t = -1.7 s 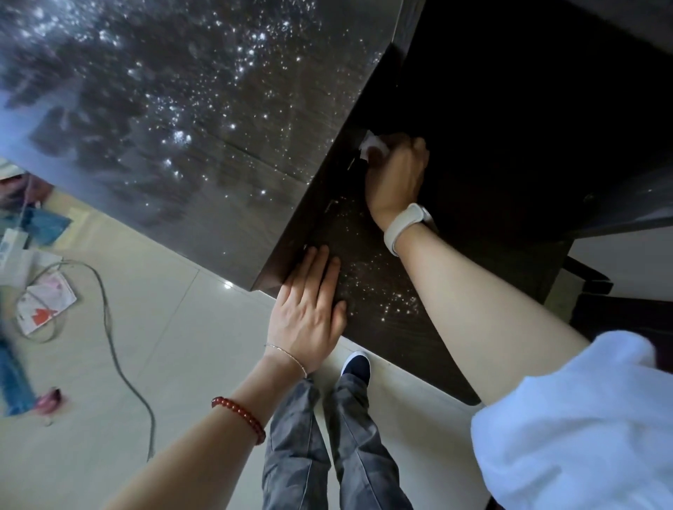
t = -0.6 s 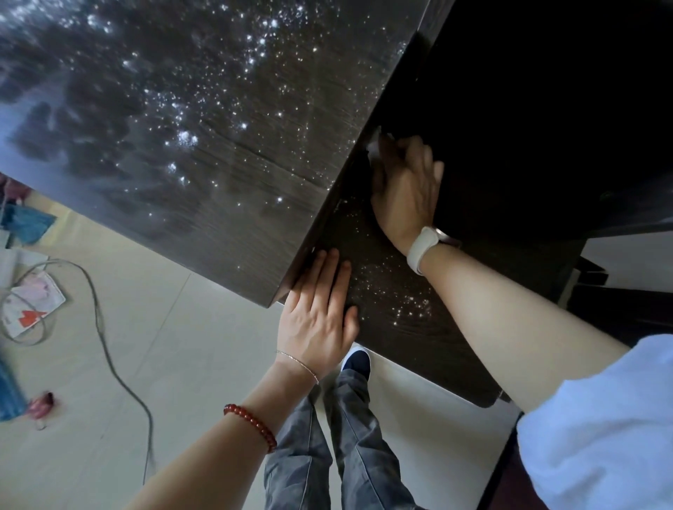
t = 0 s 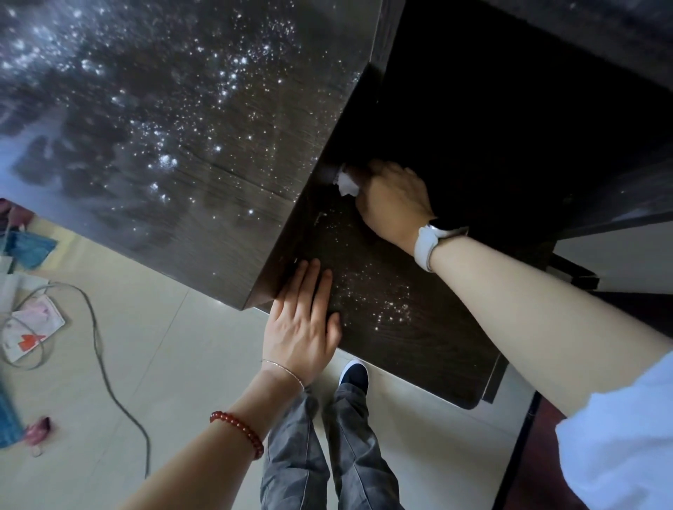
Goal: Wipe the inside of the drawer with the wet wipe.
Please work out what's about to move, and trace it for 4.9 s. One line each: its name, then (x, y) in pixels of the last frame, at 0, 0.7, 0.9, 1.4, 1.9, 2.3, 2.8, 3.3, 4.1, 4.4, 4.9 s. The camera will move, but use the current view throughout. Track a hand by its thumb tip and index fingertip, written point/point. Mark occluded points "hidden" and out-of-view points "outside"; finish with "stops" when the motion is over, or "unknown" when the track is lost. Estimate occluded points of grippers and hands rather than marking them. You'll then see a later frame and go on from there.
white wet wipe: (348, 182) (348, 165) (314, 249) (297, 274) (410, 244) (441, 294) (376, 332) (409, 237) (509, 254) (495, 303) (412, 342)
left hand: (333, 305)/(319, 267) (334, 305)/(320, 268) (320, 322)/(312, 284) (267, 345)/(262, 306) (294, 351)/(287, 315) (295, 347)/(285, 315) (339, 361)/(341, 318) (435, 262)/(433, 220) (520, 288)/(543, 255) (500, 341)/(528, 311) (428, 375)/(442, 339)
right hand: (359, 187)/(347, 159) (353, 185)/(354, 154) (334, 263)/(317, 233) (315, 292)/(304, 263) (422, 281)/(421, 241) (438, 322)/(427, 283) (409, 328)/(385, 301) (487, 342)/(497, 309) (494, 365)/(508, 330) (526, 381)/(533, 349) (509, 363)/(509, 326)

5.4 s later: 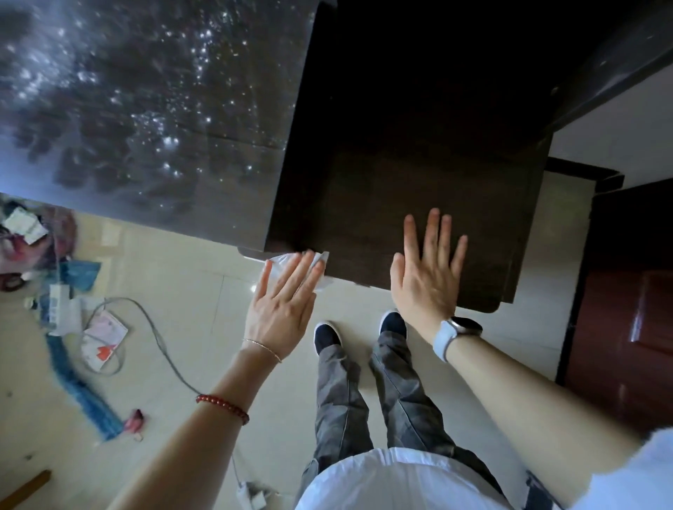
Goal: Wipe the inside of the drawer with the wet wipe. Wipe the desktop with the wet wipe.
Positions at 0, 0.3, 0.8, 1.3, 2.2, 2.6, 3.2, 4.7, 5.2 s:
white wet wipe: (294, 272) (269, 269) (251, 258) (358, 250) (337, 130) (318, 216) (379, 210) (299, 305) outside
left hand: (313, 287)/(317, 256) (281, 287)/(288, 257) (257, 267)/(261, 251) (354, 225)/(341, 219) (338, 179)/(339, 141) (320, 254)/(310, 261) (375, 255)/(380, 213) (249, 219)/(218, 312) outside
right hand: (398, 254)/(413, 217) (398, 251)/(413, 215) (399, 251)/(414, 213) (437, 250)/(425, 223) (442, 237)/(430, 212) (444, 238)/(431, 212) (478, 262)/(468, 230) (318, 284)/(320, 294) outside

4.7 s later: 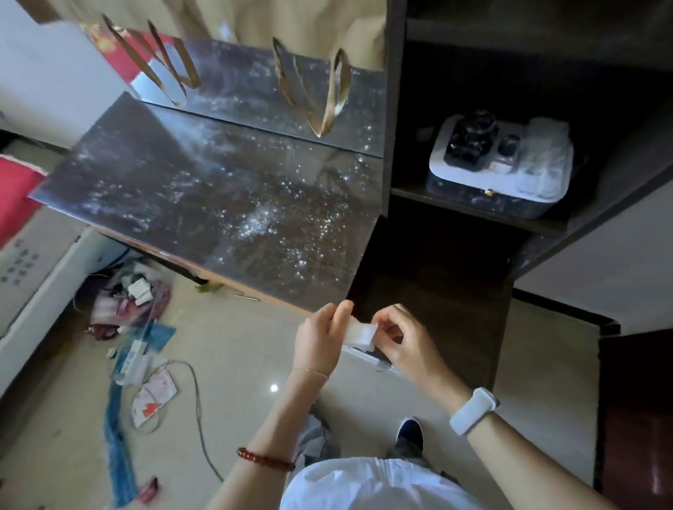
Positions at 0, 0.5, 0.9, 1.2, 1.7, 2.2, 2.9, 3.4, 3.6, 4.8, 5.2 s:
white wet wipe: (360, 334) (278, 241) (289, 226) (313, 220) (331, 242) (337, 247) (351, 209) (320, 164) (382, 180) (360, 215) (316, 260)
left hand: (346, 300)/(332, 330) (272, 237)/(275, 212) (278, 216)/(286, 215) (297, 216)/(293, 210) (259, 198)/(264, 187) (245, 196)/(246, 185) (246, 196)/(247, 186) (247, 197)/(248, 187) (247, 196)/(247, 186) (239, 192)/(247, 183) (240, 195)/(248, 183)
right hand: (367, 330)/(370, 329) (294, 227)/(286, 226) (312, 206)/(302, 207) (328, 214)/(327, 211) (303, 255)/(316, 251) (306, 252)/(324, 239) (324, 212)/(344, 203) (299, 167)/(311, 154) (362, 172)/(381, 169) (335, 207)/(358, 208) (291, 265)/(310, 246)

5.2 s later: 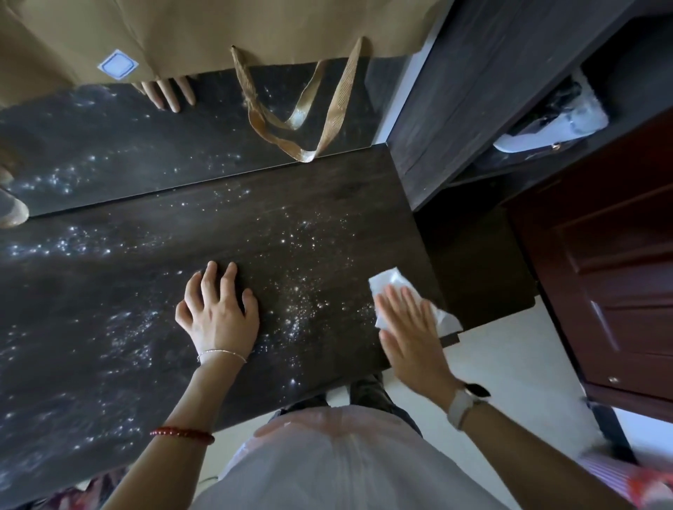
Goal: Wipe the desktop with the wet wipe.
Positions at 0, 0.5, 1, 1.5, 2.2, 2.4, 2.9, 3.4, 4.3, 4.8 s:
white wet wipe: (406, 302) (416, 309) (362, 330) (346, 303) (318, 241) (304, 277) (298, 260) (197, 241) (272, 207) (160, 235)
left hand: (247, 291)/(231, 267) (245, 291)/(230, 266) (233, 297)/(227, 266) (216, 296)/(220, 271) (211, 300)/(218, 274) (213, 303)/(218, 273) (215, 303)/(211, 276) (120, 298)/(92, 274) (82, 308)/(69, 279) (81, 307)/(71, 279)
right hand: (383, 324)/(380, 290) (412, 322)/(412, 294) (347, 343)/(349, 307) (333, 312)/(342, 278) (299, 248)/(312, 218) (294, 290)/(289, 259) (289, 275)/(279, 245) (185, 258)/(179, 224) (264, 219)/(261, 182) (143, 254)/(136, 229)

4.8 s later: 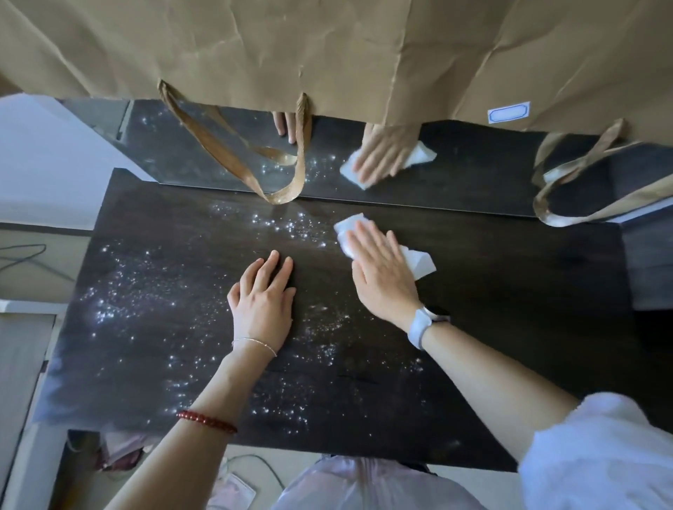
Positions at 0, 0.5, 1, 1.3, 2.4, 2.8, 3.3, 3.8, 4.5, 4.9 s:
white wet wipe: (373, 246) (369, 295) (378, 355) (529, 376) (586, 420) (425, 371) (406, 339) (557, 415) (423, 421) (382, 399)
left hand: (288, 286)/(286, 258) (288, 285)/(287, 256) (288, 286)/(287, 258) (289, 287)/(289, 260) (318, 409)/(308, 383) (323, 413)/(308, 385) (321, 417)/(307, 385) (324, 417)/(310, 384) (396, 451)/(393, 414) (395, 432)/(380, 387)
right hand: (359, 261)/(349, 233) (358, 317)/(345, 287) (364, 377)/(349, 341) (502, 374)/(512, 342) (563, 416)/(586, 387) (403, 393)/(390, 349) (386, 357)/(383, 317) (527, 416)/(540, 380) (480, 406)/(489, 371) (478, 417)/(491, 384)

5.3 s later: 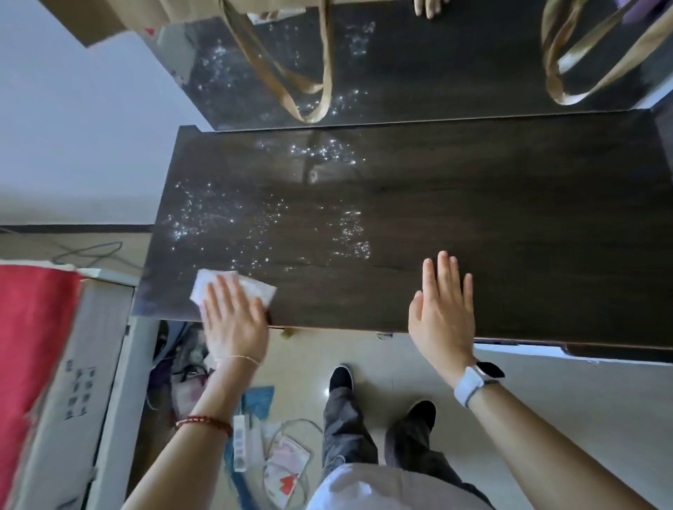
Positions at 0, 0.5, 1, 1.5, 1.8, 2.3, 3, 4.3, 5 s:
white wet wipe: (228, 291) (164, 292) (237, 257) (422, 246) (267, 228) (446, 256) (439, 260) (175, 208) (188, 166)
left hand: (252, 297)/(226, 273) (185, 298)/(161, 271) (254, 269)/(241, 239) (437, 270)/(433, 235) (287, 241)/(268, 213) (459, 285)/(450, 250) (460, 289)/(453, 245) (195, 217)/(180, 191) (207, 174)/(193, 149)
right hand: (423, 292)/(431, 266) (378, 286)/(405, 265) (395, 287)/(404, 260) (491, 295)/(495, 263) (484, 293)/(492, 261) (509, 289)/(522, 249) (516, 289)/(535, 262) (310, 246)/(340, 229) (310, 246)/(336, 224)

